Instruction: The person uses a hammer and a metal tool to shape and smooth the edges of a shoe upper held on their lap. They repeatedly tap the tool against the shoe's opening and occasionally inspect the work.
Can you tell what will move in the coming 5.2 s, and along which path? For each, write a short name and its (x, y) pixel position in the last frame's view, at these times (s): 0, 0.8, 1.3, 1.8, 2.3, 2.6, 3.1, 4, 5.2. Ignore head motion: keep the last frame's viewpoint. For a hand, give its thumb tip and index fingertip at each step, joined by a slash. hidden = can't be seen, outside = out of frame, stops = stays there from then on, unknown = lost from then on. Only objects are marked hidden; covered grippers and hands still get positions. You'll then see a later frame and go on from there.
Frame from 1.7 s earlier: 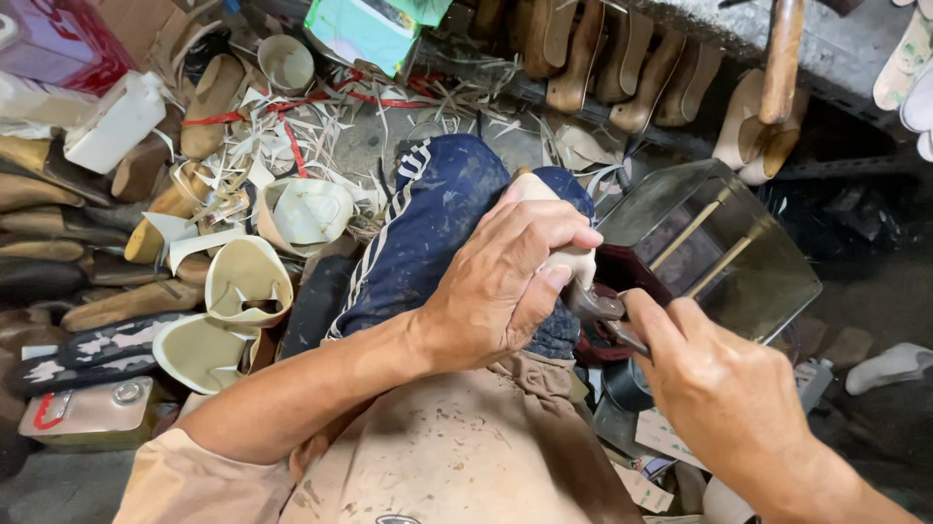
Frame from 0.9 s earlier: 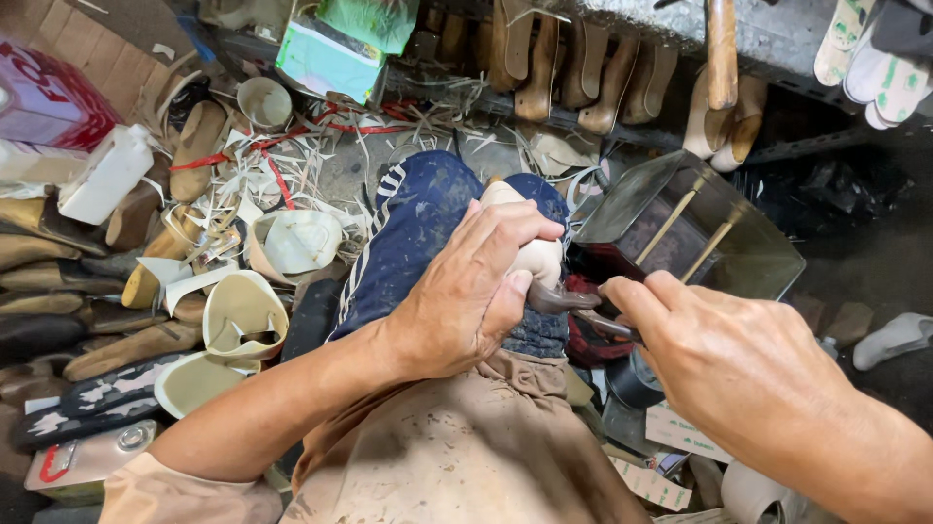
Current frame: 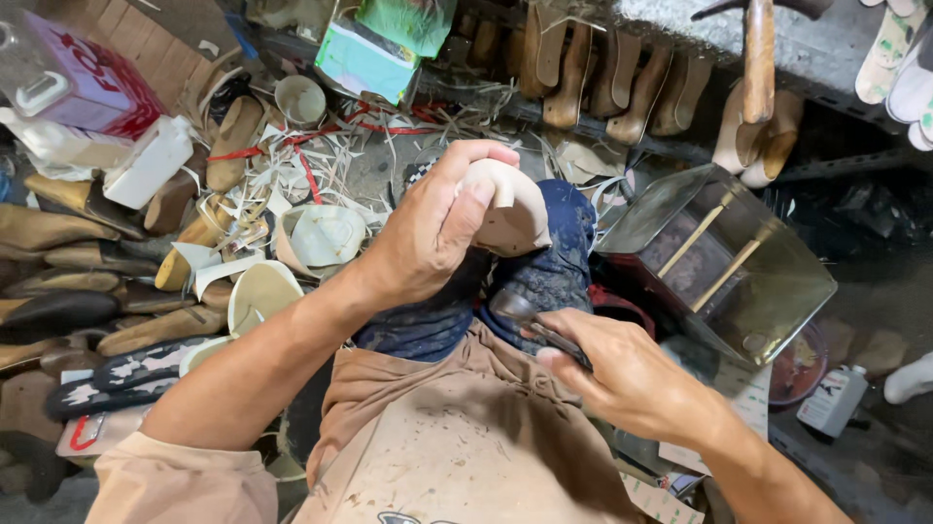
cream shoe upper on wooden last: (507, 208) (529, 235) (523, 231) (521, 239) (520, 227) (531, 233) (530, 243) (521, 213) (523, 210)
metal lasting pliers: (539, 327) (591, 291) (586, 292) (560, 306) (570, 292) (577, 304) (564, 331) (554, 279) (538, 271)
left hand: (484, 183)/(511, 157) (523, 248)/(548, 217) (521, 246)/(544, 215) (519, 252)/(541, 220) (517, 242)/(539, 217) (530, 257)/(550, 229) (530, 260)/(550, 233) (511, 227)/(531, 197) (503, 220)/(513, 190)
right hand: (543, 356)/(545, 339) (608, 319)/(587, 280) (633, 302)/(604, 274) (568, 321)/(559, 278) (571, 301)/(570, 273) (596, 339)/(583, 288) (583, 359)/(577, 314) (556, 295)/(558, 265) (539, 291)/(549, 295)

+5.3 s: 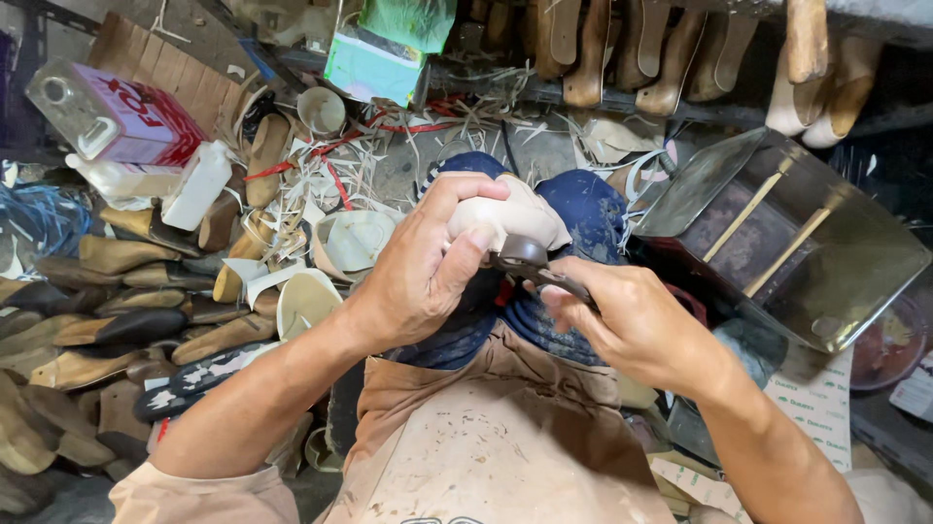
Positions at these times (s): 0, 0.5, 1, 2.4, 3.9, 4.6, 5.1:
cream shoe upper on wooden last: (513, 217) (507, 223) (510, 247) (508, 225) (514, 283) (499, 273) (497, 289)
metal lasting pliers: (545, 272) (546, 286) (532, 315) (502, 294) (574, 396) stops
wooden-handled cobbler's hammer: (808, 29) (808, 29) (808, 29) (808, 29) outside (584, 177) (589, 223)
left hand: (482, 229)/(500, 193) (485, 240)/(503, 201) (494, 274)/(509, 235) (462, 228)/(471, 191) (529, 275)/(539, 211) (517, 281)/(514, 213) (512, 297)/(511, 224)
right hand: (563, 297)/(563, 306) (550, 292)/(555, 275) (540, 328)/(545, 307) (508, 321)/(505, 305) (764, 34)/(807, 3) (630, 235)/(628, 261) (616, 259)/(606, 252)

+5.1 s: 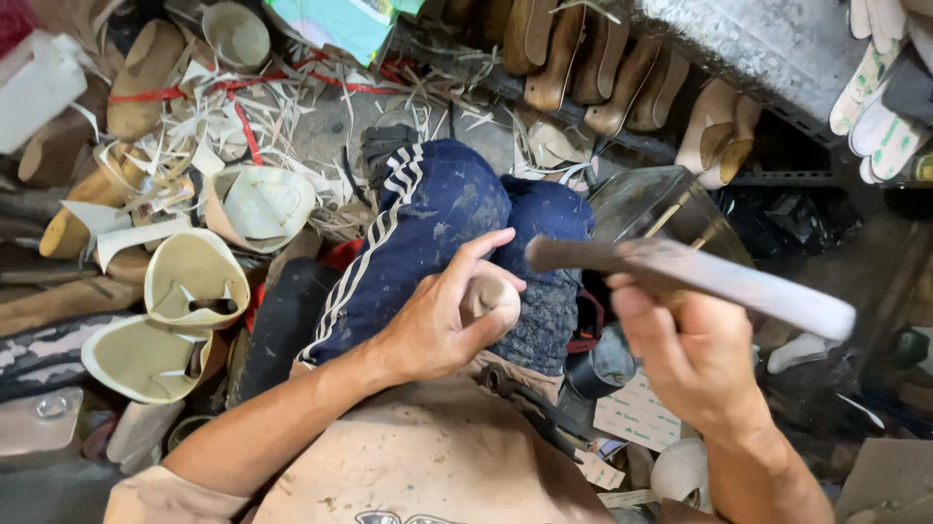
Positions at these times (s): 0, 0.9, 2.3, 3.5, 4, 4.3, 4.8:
wooden-handled cobbler's hammer: (674, 277) (684, 296) (680, 352) (556, 407) (525, 395) (556, 447) (553, 438)
left hand: (512, 314)/(509, 233) (504, 329)/(509, 241) (499, 324)/(504, 232) (494, 283)/(460, 203) (485, 283)/(452, 206) (489, 286)/(454, 207) (487, 277)/(453, 200)
right hand: (629, 293)/(611, 282) (598, 307)/(595, 316) (569, 320)/(566, 374) (553, 348)/(553, 317) (539, 342)/(534, 318) (566, 355)/(563, 344) (561, 349)/(561, 330)

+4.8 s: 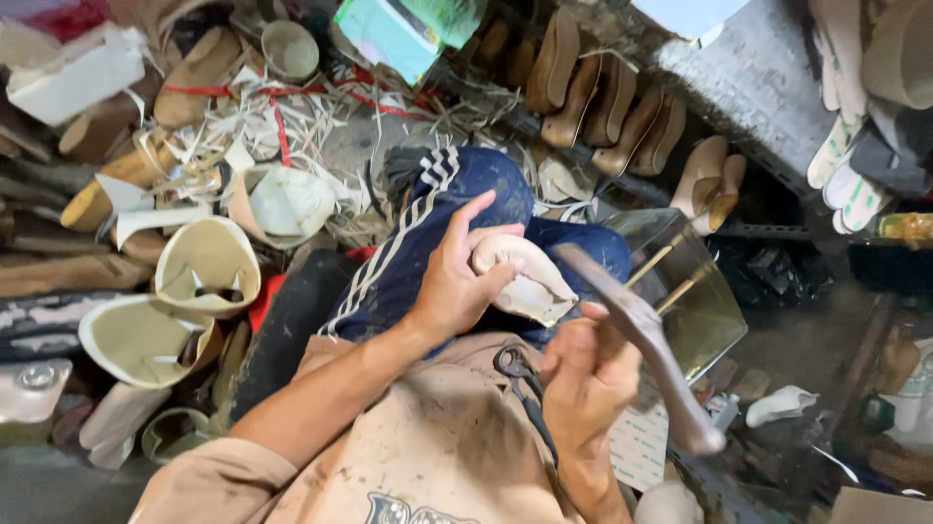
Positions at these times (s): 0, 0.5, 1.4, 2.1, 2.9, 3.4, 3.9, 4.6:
cream shoe upper on wooden last: (523, 278) (514, 272) (520, 275) (509, 275) (509, 269) (517, 277) (517, 268) (537, 325)
wooden-handled cobbler's hammer: (627, 323) (578, 295) (653, 343) (558, 285) (563, 286) (633, 299) (610, 322) (634, 359)
left hand: (519, 265)/(493, 196) (519, 262)/(496, 195) (518, 258)/(495, 187) (513, 253)/(492, 185) (511, 272)/(492, 189) (515, 267)/(488, 190) (512, 258)/(487, 181) (542, 360)/(561, 263)
right hand: (586, 327)/(584, 314) (543, 310)/(553, 287) (615, 326)/(585, 320) (537, 275)/(534, 273) (538, 287)/(524, 309) (595, 284)/(578, 277) (607, 313)/(607, 310) (611, 361)/(603, 350)

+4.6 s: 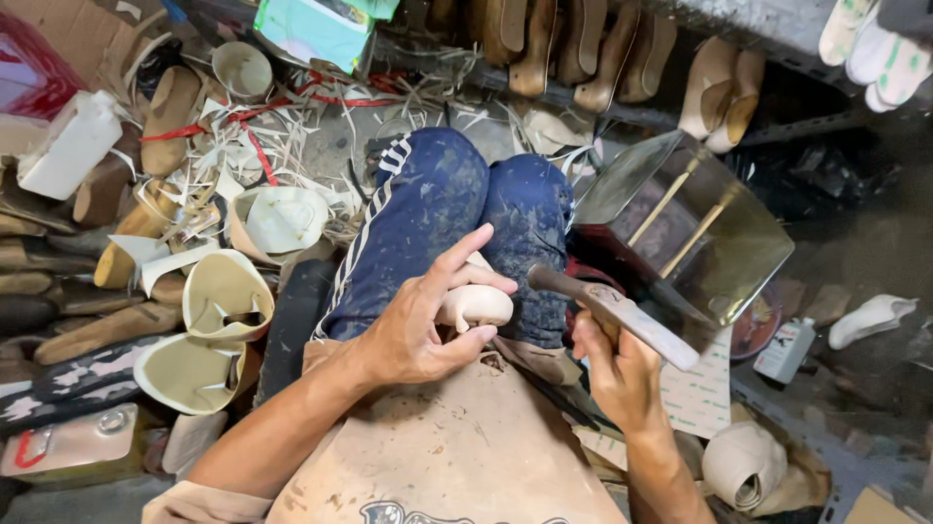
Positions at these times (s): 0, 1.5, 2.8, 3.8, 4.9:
cream shoe upper on wooden last: (475, 303) (447, 287) (425, 272) (433, 268) (412, 268)
wooden-handled cobbler's hammer: (609, 311) (580, 308) (484, 328) (564, 241) (559, 295)
left hand: (490, 337)/(487, 231) (461, 311)/(448, 220) (408, 295)/(389, 215) (398, 237)/(420, 137) (382, 237)/(412, 150)
right hand: (584, 319)/(576, 308) (548, 318)/(545, 299) (468, 329)/(461, 314) (525, 254)/(536, 243) (508, 289)/(527, 314)

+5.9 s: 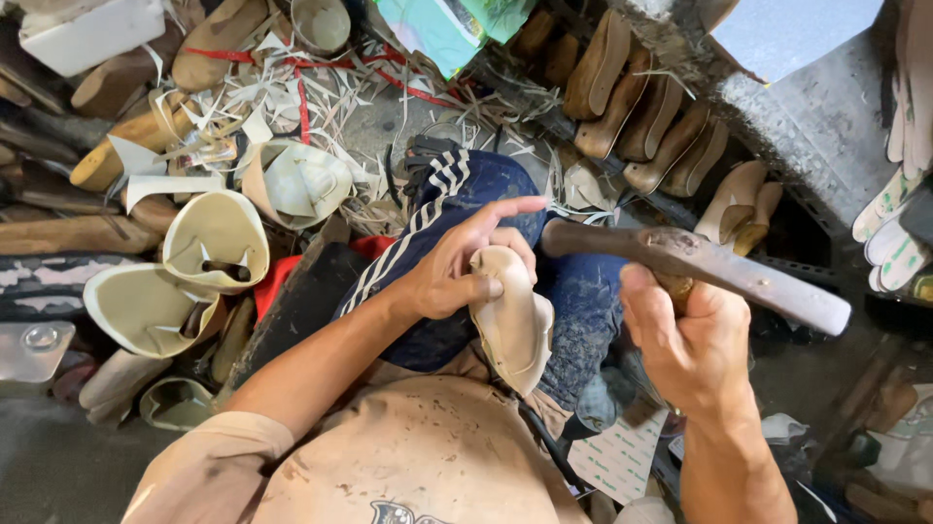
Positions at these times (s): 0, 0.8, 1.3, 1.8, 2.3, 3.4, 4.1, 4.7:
cream shoe upper on wooden last: (510, 317) (568, 415) (588, 314) (578, 299) (577, 305) (578, 306) (578, 304) (596, 322)
wooden-handled cobbler's hammer: (678, 265) (698, 347) (651, 378) (722, 378) (658, 334) (631, 369) (671, 357) (745, 348)
left hand: (503, 289)/(544, 202) (599, 473)/(622, 396) (526, 340)/(569, 276) (542, 333)/(554, 269) (547, 335)/(552, 277) (558, 339)/(538, 278) (562, 336)/(538, 277) (571, 362)/(578, 304)
right hand: (629, 269)/(626, 328) (671, 351)/(660, 361) (634, 374)/(623, 377) (694, 373)/(680, 359) (642, 321)/(650, 331) (614, 358)/(612, 364) (656, 341)/(649, 329) (723, 333)/(715, 319)

